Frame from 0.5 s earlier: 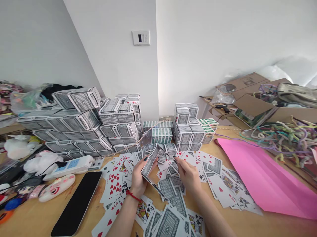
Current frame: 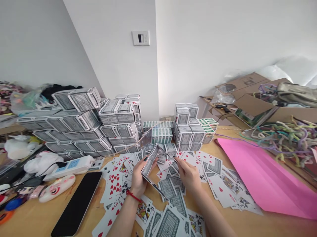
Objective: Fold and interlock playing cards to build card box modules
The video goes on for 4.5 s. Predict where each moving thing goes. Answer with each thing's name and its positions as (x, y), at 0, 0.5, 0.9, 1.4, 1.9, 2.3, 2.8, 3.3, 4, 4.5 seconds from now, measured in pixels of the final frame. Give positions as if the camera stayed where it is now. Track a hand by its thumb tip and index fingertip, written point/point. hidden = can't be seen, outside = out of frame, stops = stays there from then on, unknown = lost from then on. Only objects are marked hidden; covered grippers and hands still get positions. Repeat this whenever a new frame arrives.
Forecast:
interlocked playing card strip: (148, 176) (149, 179) (151, 182) (153, 184) (156, 187) (156, 191) stops
folded playing card: (172, 157) (172, 156) (172, 157) (172, 156) (164, 166) stops
left hand: (147, 161)/(150, 156) (148, 163)/(151, 158) (152, 164)/(154, 159) (154, 168)/(158, 160) (151, 161)/(156, 154) (158, 165)/(164, 159) (158, 164)/(164, 160) stops
right hand: (180, 165)/(173, 160) (182, 166)/(174, 158) (181, 166)/(174, 159) (178, 164)/(175, 160) (170, 169)/(168, 169) (173, 166)/(173, 164) (176, 165)/(173, 165) (177, 167)/(173, 166) stops

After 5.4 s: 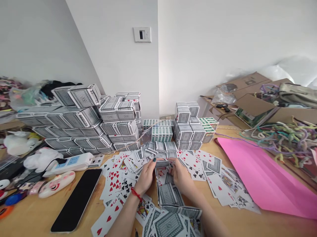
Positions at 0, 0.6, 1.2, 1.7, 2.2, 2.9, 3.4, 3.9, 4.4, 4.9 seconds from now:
interlocked playing card strip: (158, 189) (157, 191) (153, 183) (151, 185) (152, 187) (148, 194) (150, 196) stops
folded playing card: (164, 163) (163, 163) (167, 160) (165, 164) (164, 167) (164, 165) (162, 168) stops
right hand: (175, 170)/(168, 163) (170, 175)/(166, 157) (176, 160)/(171, 155) (169, 166)/(163, 163) (166, 168)/(162, 166) (168, 164)/(165, 167) (165, 169)/(161, 171) (165, 170)/(160, 170) (166, 170)/(162, 173) (166, 170)/(162, 172)

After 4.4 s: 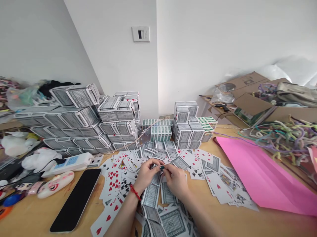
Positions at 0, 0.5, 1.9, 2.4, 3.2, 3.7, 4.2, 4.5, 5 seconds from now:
interlocked playing card strip: (151, 196) (151, 195) (152, 187) (152, 186) (148, 182) (149, 185) (149, 183) (148, 181) (150, 184)
folded playing card: (161, 168) (161, 168) (166, 161) (165, 160) (185, 161) (179, 160) (176, 161) (172, 166) (171, 167)
left hand: (162, 166)/(162, 167) (162, 166)/(161, 167) (160, 161)/(164, 155) (158, 159)/(161, 154) (153, 157)/(155, 156) (152, 157)/(155, 156) (150, 156)/(152, 157) (148, 156)/(149, 158) (152, 156)/(154, 157)
right hand: (165, 169)/(161, 172) (165, 169)/(161, 172) (170, 161)/(168, 159) (171, 167)/(166, 154) (182, 160)/(187, 155) (176, 160)/(177, 158) (173, 163)/(175, 162) (171, 169)/(174, 171) (169, 170)/(166, 158)

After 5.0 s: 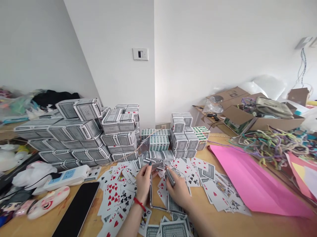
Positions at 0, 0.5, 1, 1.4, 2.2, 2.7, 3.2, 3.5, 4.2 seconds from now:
left hand: (152, 165)/(154, 167) (152, 165)/(155, 168) (153, 165)/(155, 170) (153, 167)/(156, 170) (154, 168)/(157, 171) (154, 168)/(157, 169) (156, 168)/(158, 169) (155, 169)/(157, 168) (159, 171)/(162, 173)

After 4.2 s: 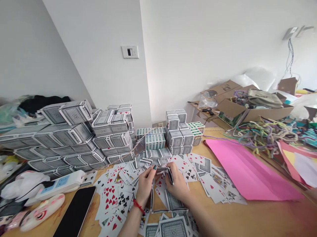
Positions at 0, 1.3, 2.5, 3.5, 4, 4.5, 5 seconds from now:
interlocked playing card strip: (152, 197) (149, 196) (144, 191) (142, 190) (143, 189) (142, 190) (144, 192)
folded playing card: (169, 175) (164, 172) (176, 162) (165, 175) (161, 174) (158, 174) (158, 172)
left hand: (155, 170)/(159, 172) (150, 167)/(153, 167) (142, 164)/(144, 165) (137, 165)/(139, 169) (138, 165)/(139, 169) (137, 165)/(139, 168) (141, 165)/(142, 172)
right hand: (169, 176)/(165, 170) (164, 176)/(162, 167) (177, 164)/(179, 154) (167, 178)/(171, 187) (166, 178)/(165, 179) (161, 179)/(163, 183) (163, 178)/(161, 177)

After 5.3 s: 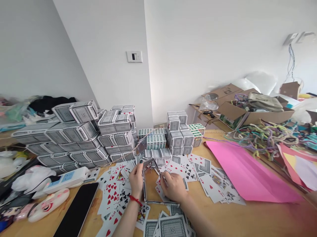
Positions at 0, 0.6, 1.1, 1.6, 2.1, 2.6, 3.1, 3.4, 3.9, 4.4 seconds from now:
interlocked playing card strip: (144, 190) (145, 191) (146, 192) (147, 193) (147, 194) (148, 194) (146, 195) (147, 196) stops
folded playing card: (159, 172) (162, 175) (162, 175) (162, 177) (162, 178) (165, 175) (159, 171) (160, 171) (166, 169) (165, 170)
left hand: (143, 164)/(144, 171) (145, 164)/(146, 171) (147, 164)/(148, 170) (149, 164)/(150, 170) (149, 164)/(151, 169) (150, 164)/(152, 168) (145, 166)/(149, 163) (151, 166)/(153, 163) stops
right hand: (163, 177)/(162, 180) (162, 180)/(163, 177) (161, 182)/(161, 164) (159, 191)/(161, 162) (162, 193)/(160, 165) (164, 186)/(162, 162) (164, 175)/(163, 180) (164, 175)/(161, 174) (174, 170)/(167, 169) (171, 171)/(164, 172)

